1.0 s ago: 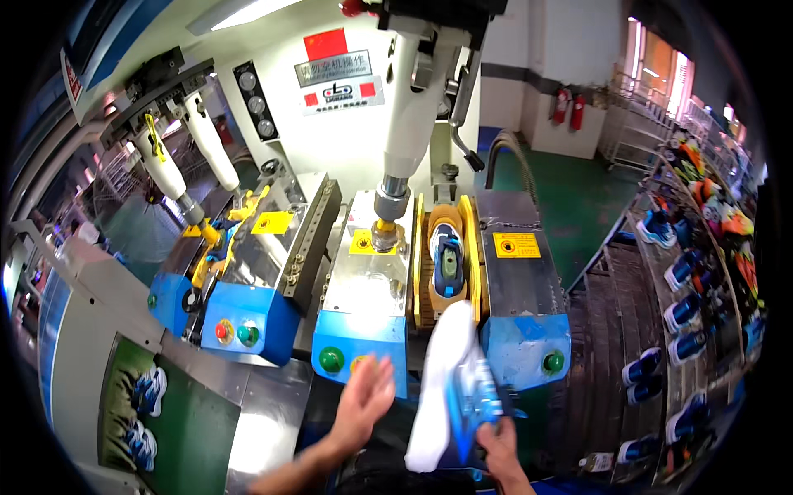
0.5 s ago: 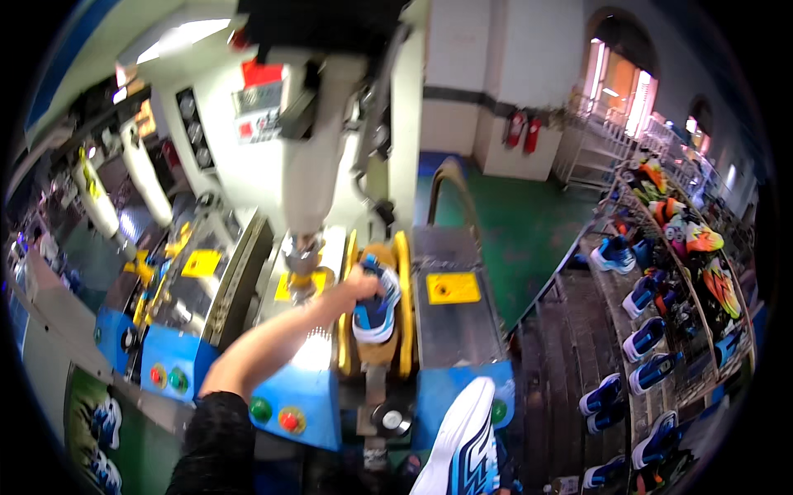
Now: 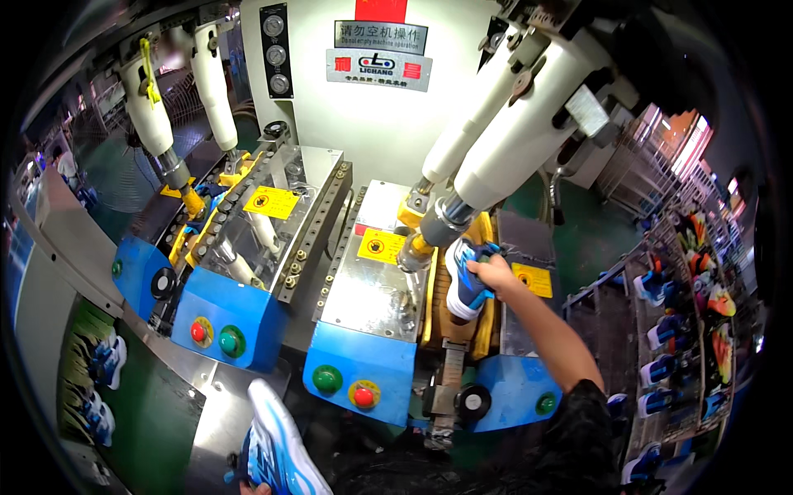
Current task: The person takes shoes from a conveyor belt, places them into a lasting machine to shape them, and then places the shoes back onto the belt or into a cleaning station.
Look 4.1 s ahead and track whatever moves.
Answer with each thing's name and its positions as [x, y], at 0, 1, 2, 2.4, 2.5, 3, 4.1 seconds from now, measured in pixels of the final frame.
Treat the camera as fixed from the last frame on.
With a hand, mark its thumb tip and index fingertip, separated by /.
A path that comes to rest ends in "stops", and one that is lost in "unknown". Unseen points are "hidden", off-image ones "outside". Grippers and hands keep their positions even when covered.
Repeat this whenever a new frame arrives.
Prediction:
blue and white sneaker: [280, 448] [290, 448] outside outside outside hidden hidden
blue and white sneaker: hidden hidden [207, 477] [166, 494] outside hidden hidden
left hand: [270, 481]/[258, 450] [266, 449]/[275, 447] outside outside outside unknown
right hand: [465, 270]/[474, 265] [285, 367]/[286, 341] outside/[241, 468] outside outside unknown

